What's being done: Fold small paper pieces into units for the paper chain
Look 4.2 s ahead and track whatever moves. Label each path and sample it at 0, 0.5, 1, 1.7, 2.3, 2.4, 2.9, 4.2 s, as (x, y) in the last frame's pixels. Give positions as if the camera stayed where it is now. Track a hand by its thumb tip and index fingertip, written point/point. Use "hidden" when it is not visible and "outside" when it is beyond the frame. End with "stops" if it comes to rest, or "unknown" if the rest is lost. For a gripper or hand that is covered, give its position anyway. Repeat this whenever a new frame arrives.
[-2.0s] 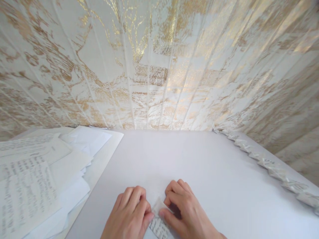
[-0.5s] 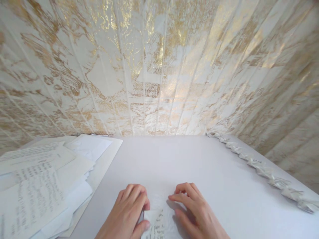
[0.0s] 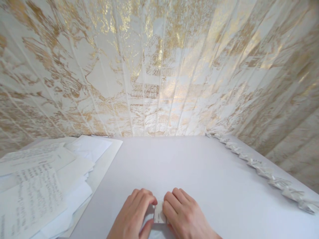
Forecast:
small folded paper with handwriting: (160, 214) (158, 213) (158, 209) (158, 209) (159, 210) (160, 210) (157, 205) (158, 189)
right hand: (167, 205)/(166, 219) (168, 215)/(167, 222) (168, 208)/(171, 214) (171, 208)/(163, 207) (168, 213)/(159, 209) (165, 217)/(158, 211) (160, 212)/(160, 214) (167, 191)/(157, 193)

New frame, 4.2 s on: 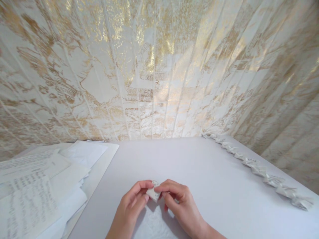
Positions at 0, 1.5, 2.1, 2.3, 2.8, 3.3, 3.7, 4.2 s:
small folded paper with handwriting: (154, 192) (160, 204) (160, 208) (160, 207) (158, 208) (159, 208) (159, 209) (157, 212)
left hand: (150, 192)/(151, 188) (150, 216)/(154, 197) (154, 215)/(158, 218) (154, 210)/(156, 216) (152, 203)/(152, 209) (149, 204)/(154, 201) (149, 204)/(158, 195) (147, 210)/(155, 204)
right hand: (163, 194)/(153, 196) (159, 196)/(159, 199) (170, 217)/(163, 217) (166, 210)/(163, 214) (163, 200)/(166, 203) (169, 199)/(165, 201) (164, 199)/(163, 200) (165, 205)/(160, 201)

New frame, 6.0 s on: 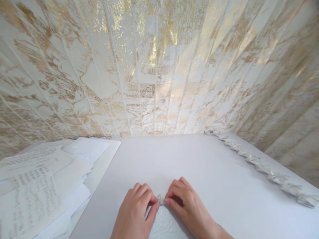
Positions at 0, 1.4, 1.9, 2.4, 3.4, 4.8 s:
left hand: (154, 202)/(155, 209) (151, 201)/(157, 197) (153, 205)/(156, 201) (157, 197)/(160, 195) (160, 203)/(163, 200) (162, 198)/(159, 199)
right hand: (166, 200)/(168, 207) (169, 197)/(163, 197) (163, 201)/(159, 204) (163, 199)/(159, 198) (164, 200)/(163, 201) (166, 196)/(160, 200)

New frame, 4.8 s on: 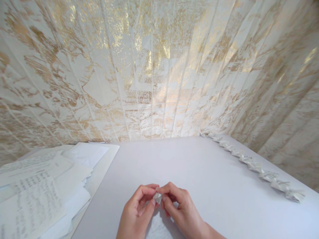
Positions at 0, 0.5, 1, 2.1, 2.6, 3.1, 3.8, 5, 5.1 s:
left hand: (159, 196)/(156, 199) (158, 195)/(152, 190) (158, 199)/(152, 189) (156, 200)/(159, 198) (156, 200)/(156, 198) (157, 202)/(157, 200) (156, 200)/(153, 203) (162, 199)/(161, 218) (157, 195)/(159, 213)
right hand: (163, 196)/(157, 200) (160, 199)/(156, 200) (157, 202)/(159, 203) (162, 194)/(163, 195) (159, 201)/(159, 198) (160, 200)/(161, 202) (161, 202)/(165, 207) (163, 200)/(160, 206) (162, 201)/(156, 202)

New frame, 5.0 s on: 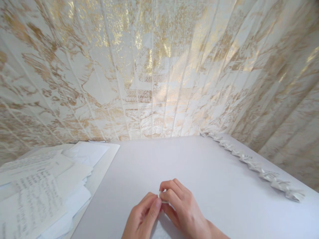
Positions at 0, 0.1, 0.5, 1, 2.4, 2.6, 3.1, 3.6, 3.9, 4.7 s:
small folded paper with handwriting: (160, 197) (159, 196) (158, 201) (160, 197) (156, 201) (157, 201) (157, 202) (158, 190) (159, 196) (156, 199)
left hand: (162, 198)/(161, 217) (157, 194)/(159, 212) (156, 192)/(156, 214) unknown
right hand: (163, 199)/(160, 205) (162, 200)/(156, 201) (161, 203)/(156, 202) (160, 198)/(164, 206) (164, 204)/(158, 198) (163, 203)/(159, 199) (162, 201)/(161, 205) (164, 188)/(166, 192) (160, 201)/(161, 191) (164, 200)/(161, 205)

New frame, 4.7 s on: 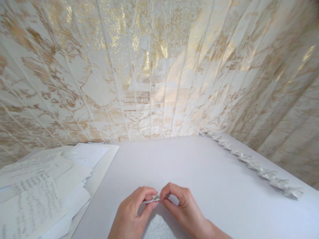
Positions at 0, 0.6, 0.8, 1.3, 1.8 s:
left hand: (153, 201)/(155, 198) (151, 203)/(151, 210) (151, 204)/(152, 211) (153, 203)/(153, 211) (154, 206)/(154, 213)

